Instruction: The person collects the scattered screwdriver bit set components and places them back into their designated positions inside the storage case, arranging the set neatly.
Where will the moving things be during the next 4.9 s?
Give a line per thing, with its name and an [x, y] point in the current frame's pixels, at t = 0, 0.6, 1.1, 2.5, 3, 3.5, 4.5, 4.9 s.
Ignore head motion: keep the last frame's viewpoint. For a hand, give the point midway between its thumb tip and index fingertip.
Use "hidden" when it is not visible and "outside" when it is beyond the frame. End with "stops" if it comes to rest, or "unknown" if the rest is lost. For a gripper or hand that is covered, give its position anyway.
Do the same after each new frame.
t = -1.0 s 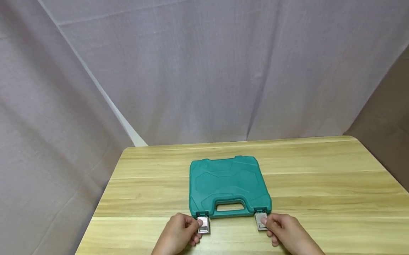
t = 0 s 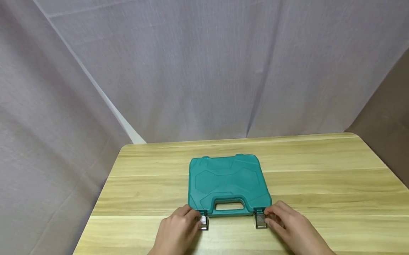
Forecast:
left hand: [207, 219] [208, 218] [205, 216] [206, 214] [207, 202] [204, 199] [210, 200] [211, 200]
right hand: [270, 217] [269, 219] [268, 219] [261, 207] [263, 203] [263, 203] [260, 200] [260, 201]

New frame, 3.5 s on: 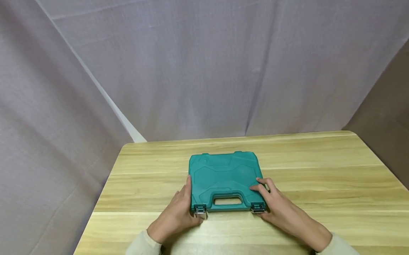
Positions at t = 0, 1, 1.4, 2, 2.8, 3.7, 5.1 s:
right hand: [261, 199] [258, 196] [258, 197] [259, 199] [260, 198] [258, 197] [268, 190]

